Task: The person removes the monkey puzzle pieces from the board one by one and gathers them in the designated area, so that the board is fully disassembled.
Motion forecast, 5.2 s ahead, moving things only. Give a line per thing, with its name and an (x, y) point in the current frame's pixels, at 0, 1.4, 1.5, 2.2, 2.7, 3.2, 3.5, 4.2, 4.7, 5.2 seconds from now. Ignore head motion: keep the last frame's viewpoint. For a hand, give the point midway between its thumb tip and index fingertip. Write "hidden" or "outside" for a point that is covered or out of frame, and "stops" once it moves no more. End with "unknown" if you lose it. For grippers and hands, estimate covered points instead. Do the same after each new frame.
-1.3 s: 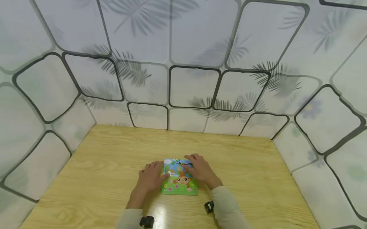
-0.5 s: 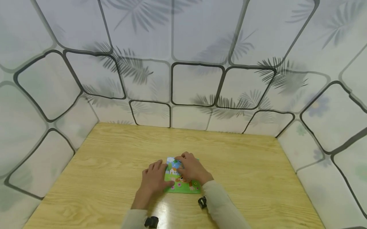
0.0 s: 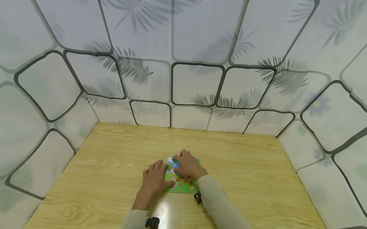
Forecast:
sky and leaf corner puzzle piece: (174, 164) (172, 163) (171, 164) (174, 162) (175, 161) (190, 161) (199, 163) (209, 165) stops
right hand: (172, 164) (172, 164) (172, 164) (171, 163) (174, 158) (189, 159) (198, 161) (208, 162) stops

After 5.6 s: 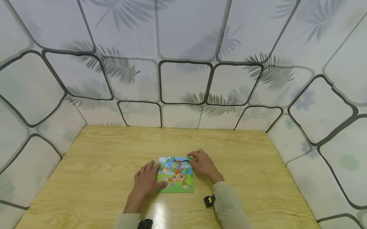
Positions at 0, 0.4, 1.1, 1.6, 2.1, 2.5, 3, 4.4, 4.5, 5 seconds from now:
branch and monkey tail puzzle piece: (177, 163) (177, 163) (177, 163) (173, 163) (175, 160) (176, 159) (180, 158) (210, 159) (210, 160) (212, 163)
right hand: (189, 159) (178, 161) (170, 164) (170, 164) (172, 160) (173, 159) (176, 158) (207, 158) (208, 158) (212, 161)

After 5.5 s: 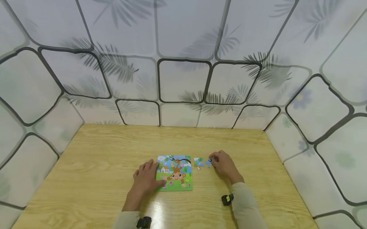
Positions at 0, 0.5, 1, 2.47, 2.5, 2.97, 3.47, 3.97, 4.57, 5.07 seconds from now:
curved branch corner puzzle piece: (185, 162) (185, 162) (185, 162) (182, 161) (182, 161) (181, 162) (181, 162) (184, 160) (189, 157) (204, 155)
right hand: (210, 160) (199, 161) (186, 164) (179, 167) (179, 167) (179, 167) (180, 167) (180, 161) (187, 156) (201, 154)

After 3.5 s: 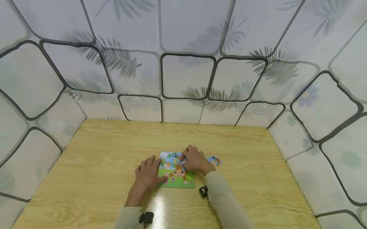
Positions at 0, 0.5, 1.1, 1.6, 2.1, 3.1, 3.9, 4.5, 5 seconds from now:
curved branch corner puzzle piece: (183, 159) (186, 156) (192, 154) (206, 152) (222, 153) (226, 162) stops
right hand: (182, 164) (182, 157) (190, 153) (204, 151) (221, 152) (226, 158) (195, 158) (176, 165) (169, 167)

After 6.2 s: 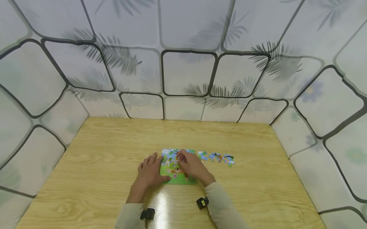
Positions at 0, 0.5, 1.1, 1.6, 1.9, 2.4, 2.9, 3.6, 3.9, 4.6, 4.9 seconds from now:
little house puzzle piece: (173, 162) (188, 162) (200, 163) (203, 166) (203, 166) (203, 165) (202, 165) (205, 166) stops
right hand: (177, 160) (190, 158) (201, 160) (205, 163) (206, 164) (206, 166) (202, 163) (184, 165) (180, 165) stops

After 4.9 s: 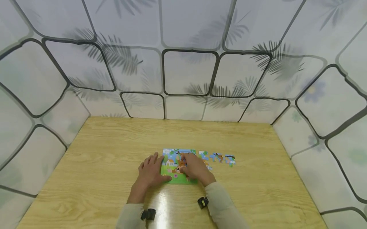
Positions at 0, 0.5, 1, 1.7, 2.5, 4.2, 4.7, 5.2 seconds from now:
monkey face puzzle piece: (181, 165) (179, 165) (189, 164) (205, 165) (220, 168) stops
right hand: (180, 166) (179, 164) (187, 161) (203, 161) (219, 162) (192, 165) stops

